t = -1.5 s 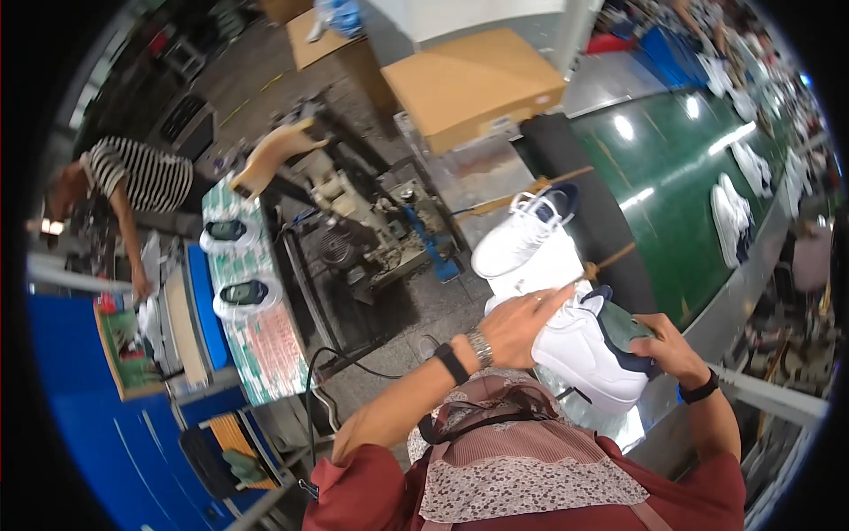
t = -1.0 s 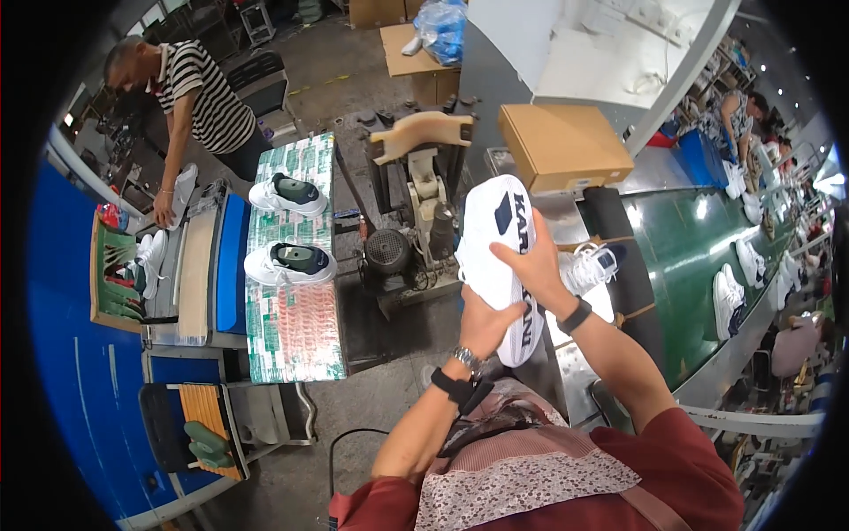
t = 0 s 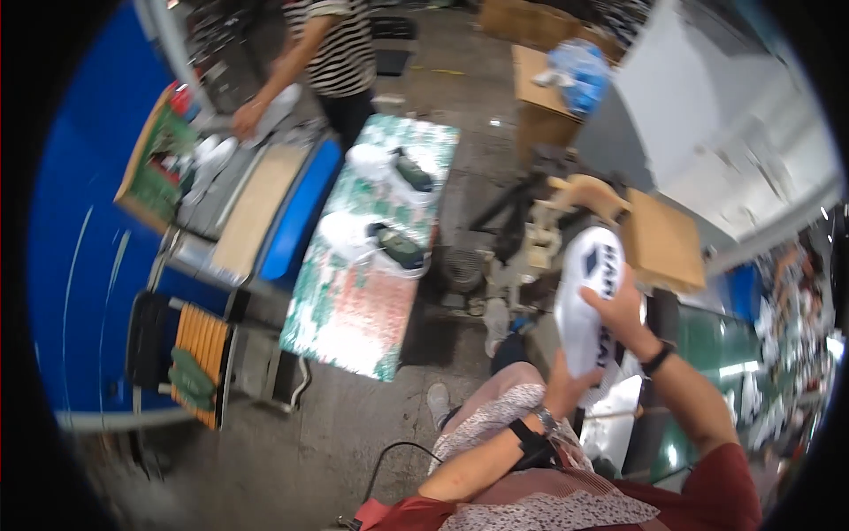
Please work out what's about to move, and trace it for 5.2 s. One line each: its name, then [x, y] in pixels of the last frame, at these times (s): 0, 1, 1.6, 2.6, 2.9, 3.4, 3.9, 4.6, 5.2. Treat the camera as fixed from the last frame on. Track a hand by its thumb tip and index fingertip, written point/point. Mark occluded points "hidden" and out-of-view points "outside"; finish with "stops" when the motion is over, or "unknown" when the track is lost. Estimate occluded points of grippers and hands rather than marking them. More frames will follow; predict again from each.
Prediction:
white sneaker with navy collar: [590, 305] [588, 289] [600, 295] [552, 324] [618, 301] [595, 298] [683, 328] [700, 428] [700, 428]
white sneaker with navy collar: [629, 362] [629, 362] [629, 362] [629, 362] [629, 362] [610, 352] [649, 346] [686, 402] [686, 402]
green plastic shoe last: hidden hidden hidden [614, 423] [592, 488] [570, 491] [563, 490] [482, 511] outside
green plastic shoe last: [604, 490] [604, 490] [604, 490] [604, 490] [604, 490] [604, 490] [604, 490] [595, 496] [541, 521]
left hand: [602, 371]/[584, 344] [575, 328]/[545, 312] [572, 345]/[535, 316] [533, 371]/[528, 340] [581, 330]/[601, 315] [635, 332]/[631, 302] [674, 343]/[688, 340] [603, 453]/[615, 459] [549, 483]/[563, 472]
right hand: [594, 287]/[617, 262] [591, 221]/[575, 198] [605, 222]/[589, 200] [598, 451]/[640, 425] [574, 494]/[610, 485] [566, 479]/[584, 481] [560, 484]/[567, 495] [486, 521]/[477, 504] outside

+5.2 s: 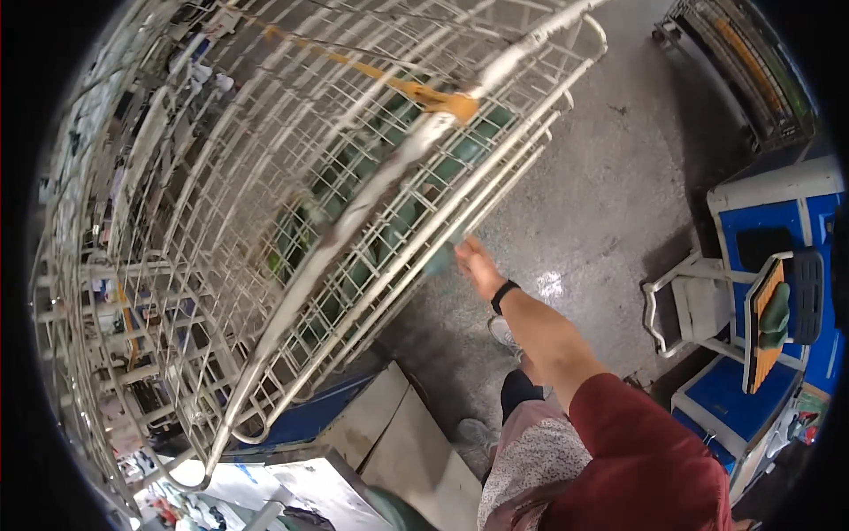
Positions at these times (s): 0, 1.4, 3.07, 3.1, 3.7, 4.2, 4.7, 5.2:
white sneaker with navy collar: hidden hidden [658, 499] [655, 497] outside outside outside outside
green plastic shoe last: hidden hidden [658, 499] [656, 497] outside outside hidden hidden
left hand: outside [465, 478]/[452, 473] [653, 497]/[677, 489] [653, 494]/[678, 484] outside outside outside outside
right hand: [459, 248]/[467, 242] [475, 263]/[484, 258] outside outside outside outside outside outside

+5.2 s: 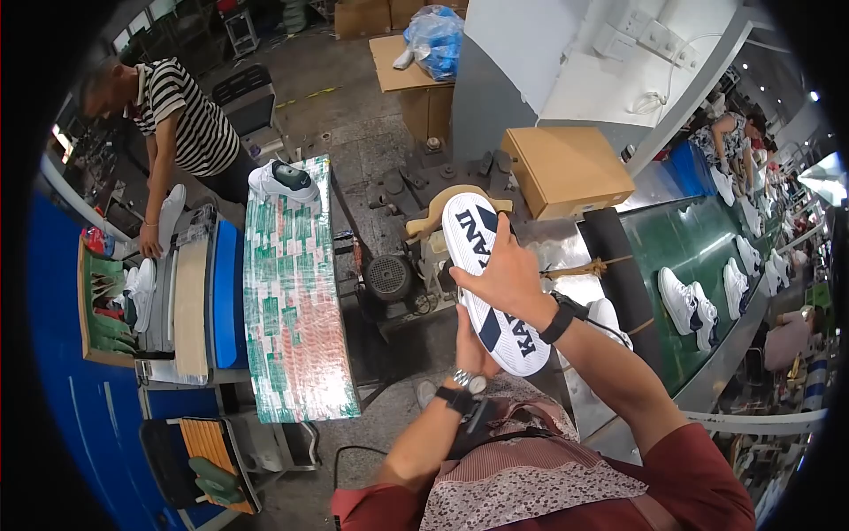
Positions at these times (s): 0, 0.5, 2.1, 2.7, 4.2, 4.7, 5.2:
white sneaker with navy collar: [494, 281] [495, 282] [482, 273] [494, 273] [575, 279] [591, 282] [591, 282]
white sneaker with navy collar: [606, 325] [606, 325] [606, 325] [606, 325] [606, 325] [620, 401] [577, 333]
green plastic shoe last: hidden hidden hidden hidden [611, 372] [631, 402] [562, 290]
left hand: [460, 305]/[502, 299] [457, 303]/[495, 283] [482, 312]/[450, 320] [482, 324]/[451, 321] [533, 321]/[543, 295] [572, 382]/[594, 338] [568, 386]/[543, 344]
right hand: [459, 273]/[507, 213] [464, 276]/[516, 221] [517, 184]/[518, 184] [497, 194]/[506, 200] [607, 399]/[636, 387] [623, 405]/[623, 394] [606, 336]/[601, 302]

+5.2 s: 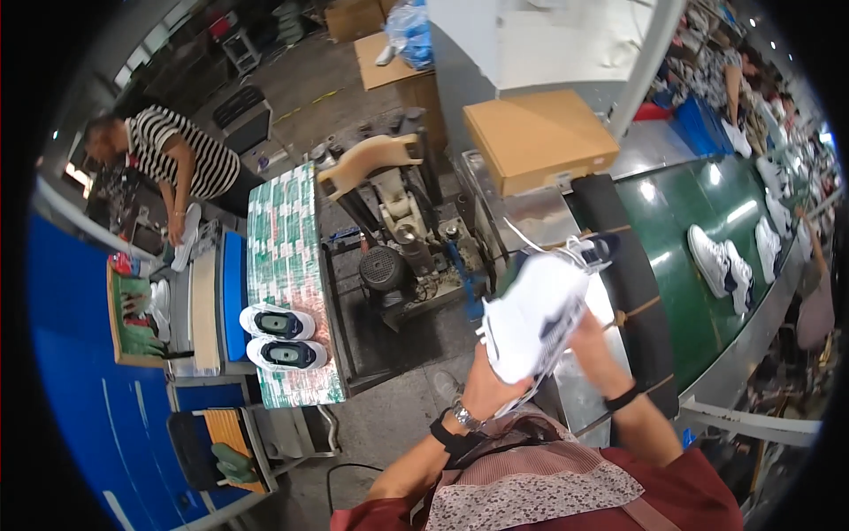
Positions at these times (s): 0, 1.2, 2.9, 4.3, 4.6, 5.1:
white sneaker with navy collar: [586, 252] [586, 252] [586, 252] hidden hidden [732, 273]
white sneaker with navy collar: [533, 319] [429, 256] [389, 399] hidden hidden [693, 291]
green plastic shoe last: [509, 272] hidden [396, 278] [588, 415] [593, 415] [587, 417]
left hand: [528, 377]/[500, 332] [454, 319]/[408, 292] [389, 436]/[366, 404] [551, 254]/[572, 236] [553, 249]/[560, 233] [693, 276]/[704, 279]
right hand: [561, 323]/[566, 283] [394, 203]/[416, 215] [407, 272]/[400, 270] [575, 403]/[598, 408] [582, 401]/[604, 406] [567, 423]/[588, 433]

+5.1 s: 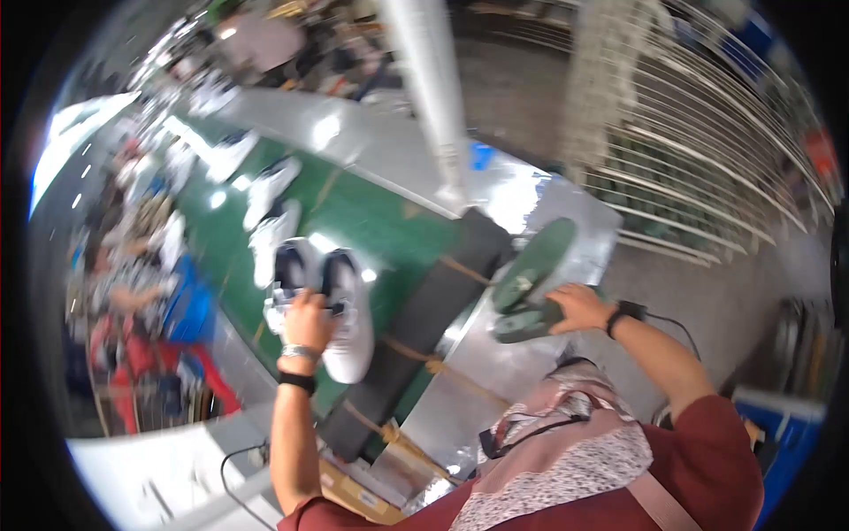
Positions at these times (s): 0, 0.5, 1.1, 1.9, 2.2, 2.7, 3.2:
white sneaker with navy collar: [289, 285] [366, 225] hidden hidden hidden hidden hidden
white sneaker with navy collar: [345, 316] [390, 260] hidden hidden hidden hidden hidden
green plastic shoe last: [533, 264] [547, 249] [620, 266] [690, 285] [678, 253] hidden hidden
green plastic shoe last: [537, 319] [633, 331] [671, 244] hidden hidden hidden hidden
left hand: [330, 318]/[321, 302] [511, 297]/[496, 251] [483, 306]/[457, 284] [655, 288]/[674, 285] [631, 317]/[643, 292] [565, 382]/[558, 358] [636, 344]/[622, 333]
right hand: [554, 333]/[548, 297] [638, 334]/[632, 333] [679, 236]/[675, 241] [671, 315]/[648, 326] [654, 285]/[660, 272] [626, 244]/[641, 235] [608, 345]/[603, 343]

